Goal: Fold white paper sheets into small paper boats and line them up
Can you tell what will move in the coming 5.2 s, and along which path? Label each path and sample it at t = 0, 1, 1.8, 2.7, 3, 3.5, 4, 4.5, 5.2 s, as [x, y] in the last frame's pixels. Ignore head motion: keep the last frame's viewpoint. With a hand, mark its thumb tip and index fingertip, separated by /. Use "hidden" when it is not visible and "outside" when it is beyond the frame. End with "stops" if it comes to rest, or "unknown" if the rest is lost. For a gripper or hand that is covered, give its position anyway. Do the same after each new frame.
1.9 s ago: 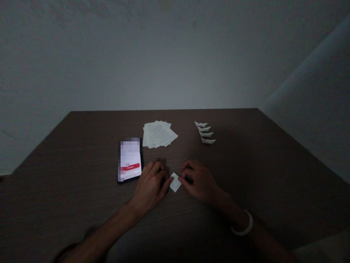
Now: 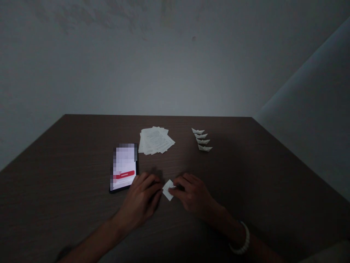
small folded white paper: [168, 190] [171, 191] [172, 191] [170, 191] [169, 190] [170, 190] [170, 189] [170, 190] [169, 183]
left hand: [161, 191]/[165, 191] [168, 191]/[170, 192] [168, 193]/[171, 194] [166, 193]/[171, 193] [164, 192]/[170, 193] [158, 205]/[168, 199] [157, 204]/[168, 199] [158, 203]/[169, 199] [157, 197]/[166, 183]
right hand: [175, 192]/[170, 193] [178, 187]/[176, 186] [182, 193]/[172, 190] [180, 198]/[169, 192] [180, 199]/[167, 194] [182, 201]/[167, 192] [175, 204]/[170, 203] [183, 199]/[173, 196] [180, 200]/[170, 193]

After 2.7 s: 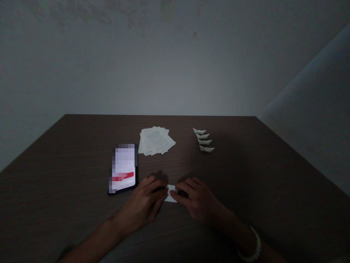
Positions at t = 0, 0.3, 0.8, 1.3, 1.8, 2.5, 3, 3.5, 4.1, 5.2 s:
small folded white paper: [171, 194] [169, 193] [170, 192] [171, 192] [171, 193] [169, 185] stops
left hand: [166, 196]/[172, 196] [164, 195]/[171, 196] [157, 208]/[169, 202] [156, 207]/[168, 202] [158, 207]/[169, 202] [157, 200]/[167, 185] [161, 203]/[173, 188] [160, 200]/[165, 192] [166, 186]/[166, 186] [164, 194]/[170, 191]
right hand: [181, 201]/[169, 194] [181, 202]/[168, 196] [183, 204]/[167, 195] [176, 208]/[170, 206] [184, 201]/[173, 199] [181, 203]/[171, 196] [181, 202]/[171, 196] [183, 198]/[172, 195] [177, 185]/[176, 185] [179, 190]/[173, 190]

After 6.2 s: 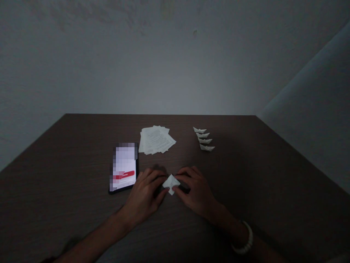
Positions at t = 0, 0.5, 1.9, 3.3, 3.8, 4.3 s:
small folded white paper: [171, 183] [170, 185] [171, 189] [168, 192] stops
left hand: [166, 188]/[171, 181] [166, 187]/[169, 179] [170, 196]/[171, 189] [162, 186]/[161, 191] [162, 193]/[167, 193] [160, 194]/[167, 192]
right hand: [175, 187]/[173, 178] [174, 188]/[174, 181] [177, 188]/[173, 188] [177, 188]/[176, 188] [177, 188]/[176, 191] [179, 190]/[175, 192]

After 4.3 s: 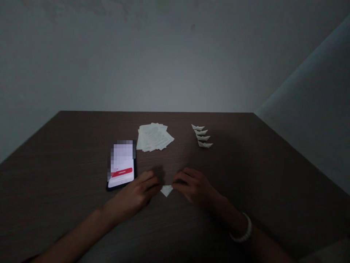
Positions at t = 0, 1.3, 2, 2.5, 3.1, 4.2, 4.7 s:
left hand: [158, 189]/[165, 188] [159, 195]/[164, 192] [158, 196]/[164, 189] [159, 195]/[164, 190] [160, 191]/[160, 192] [158, 210]/[169, 199] [156, 207]/[171, 192]
right hand: [177, 186]/[173, 188] [169, 192]/[168, 189] [169, 191]/[166, 190] [178, 192]/[172, 188] [171, 193]/[173, 190] [173, 192]/[173, 188] [174, 196]/[170, 188]

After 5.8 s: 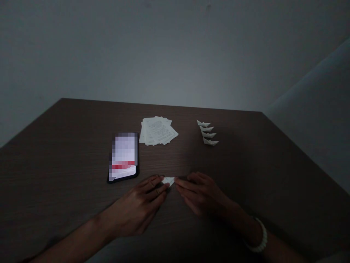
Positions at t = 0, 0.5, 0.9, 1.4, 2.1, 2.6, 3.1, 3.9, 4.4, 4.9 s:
small folded white paper: [169, 180] [169, 180] [170, 181] [167, 181] [166, 182] [165, 182] [165, 183] [164, 184] [164, 188] [162, 187]
left hand: [158, 205]/[170, 193] [159, 205]/[171, 193] [161, 200]/[170, 194] [160, 197]/[168, 189] [159, 186]/[164, 181] [159, 183]/[165, 178] [159, 184]/[161, 183] [156, 178]/[157, 180] [159, 181]/[161, 182] [160, 183]/[163, 181]
right hand: [183, 195]/[175, 188] [183, 195]/[178, 196] [184, 190]/[179, 188] [172, 189]/[169, 181] [169, 185]/[171, 179] [167, 187]/[171, 179] [167, 188]/[170, 181] [166, 189]/[167, 188] [167, 188]/[166, 188] [166, 189]/[164, 187]

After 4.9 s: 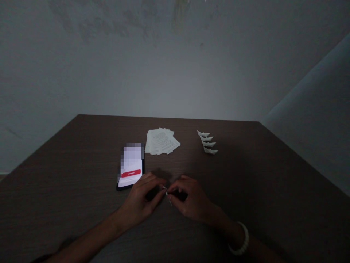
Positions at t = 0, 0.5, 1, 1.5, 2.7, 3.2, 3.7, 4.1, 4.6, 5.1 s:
left hand: [165, 190]/[168, 188] [166, 191]/[170, 190] [163, 192]/[169, 188] [163, 195]/[171, 193] [166, 195]/[164, 192] [164, 196]/[167, 194] [161, 191]/[165, 193] [163, 193]/[167, 194] [161, 194]/[165, 196] [163, 194]/[169, 196]
right hand: [170, 196]/[169, 194] [170, 196]/[168, 193] [172, 192]/[167, 188] [175, 191]/[169, 190] [171, 193]/[167, 186] [169, 193]/[171, 192] [170, 191]/[170, 191] [171, 188]/[171, 193] [169, 193]/[168, 194] [171, 191]/[170, 194]

